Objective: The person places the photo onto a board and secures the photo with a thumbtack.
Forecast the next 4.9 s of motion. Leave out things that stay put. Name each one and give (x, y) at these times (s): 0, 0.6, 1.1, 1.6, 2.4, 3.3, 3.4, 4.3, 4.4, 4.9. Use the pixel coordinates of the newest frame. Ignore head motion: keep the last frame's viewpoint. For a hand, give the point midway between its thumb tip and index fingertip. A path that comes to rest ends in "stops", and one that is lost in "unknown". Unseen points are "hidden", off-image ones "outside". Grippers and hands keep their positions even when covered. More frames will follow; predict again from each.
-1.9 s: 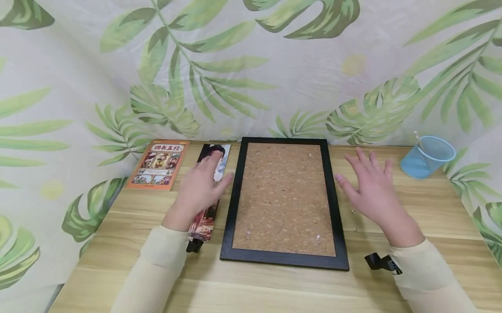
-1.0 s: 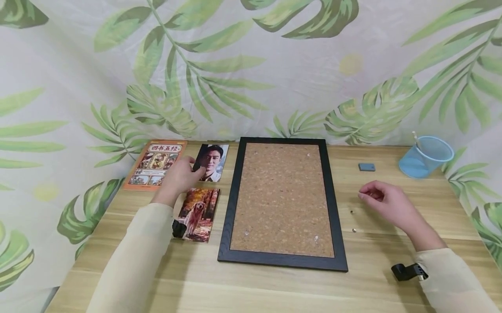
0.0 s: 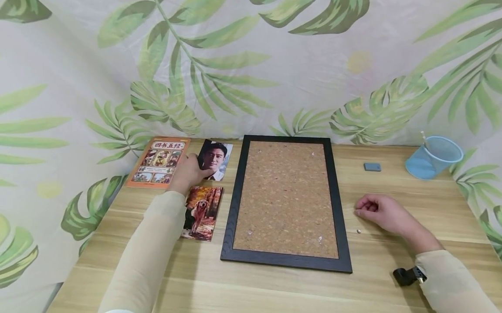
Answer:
portrait photo of a man: (214, 161) (214, 162) (213, 160) (232, 160) (264, 165) (285, 164) stops
small metal thumbtack: (356, 211) (357, 210) (361, 207) (359, 204) (346, 194) (326, 184) (324, 181) (293, 153) (291, 151) (285, 146)
left hand: (196, 164) (192, 166) (193, 157) (210, 157) (240, 164) (265, 164) stops
right hand: (344, 210) (347, 209) (351, 207) (348, 204) (335, 195) (318, 186) (315, 184) (284, 154) (282, 151) (277, 146)

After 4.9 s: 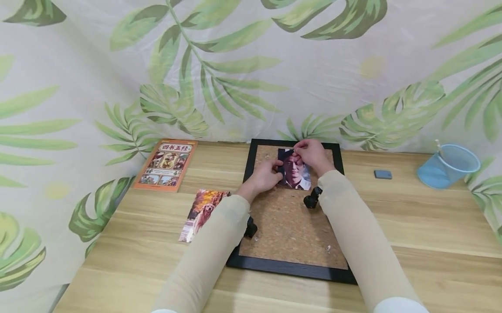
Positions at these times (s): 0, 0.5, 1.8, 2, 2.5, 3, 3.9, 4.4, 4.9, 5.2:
golden retriever photo: (202, 214) (202, 214) (202, 214) (202, 214) (202, 214) (202, 214) (202, 214) (213, 218) (207, 215) (209, 214)
left hand: (273, 169) (274, 168) (274, 170) (273, 169) (262, 165) (246, 179) (195, 200) (192, 207) (185, 200) (187, 198)
right hand: (285, 150) (283, 149) (287, 154) (289, 153) (301, 153) (319, 168) (353, 225) (353, 234) (354, 236) (356, 238)

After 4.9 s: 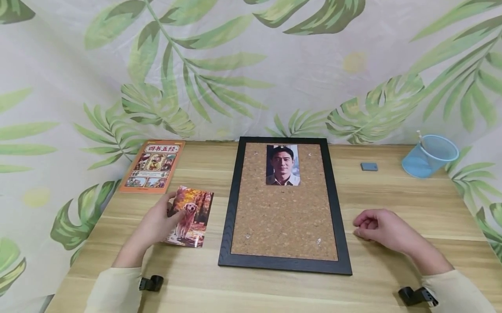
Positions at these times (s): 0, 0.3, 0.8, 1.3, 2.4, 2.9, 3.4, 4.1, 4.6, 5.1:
golden retriever photo: (189, 217) (190, 216) (204, 214) (220, 217) (271, 224) (282, 222) stops
small metal thumbtack: (355, 231) (356, 230) (354, 230) (351, 228) (331, 213) (316, 206) (297, 197) (281, 188) stops
left hand: (174, 201) (176, 199) (187, 197) (201, 194) (254, 206) (263, 206) stops
right hand: (343, 229) (345, 230) (345, 230) (339, 229) (323, 213) (308, 207) (288, 200) (272, 191) (272, 191) (277, 192)

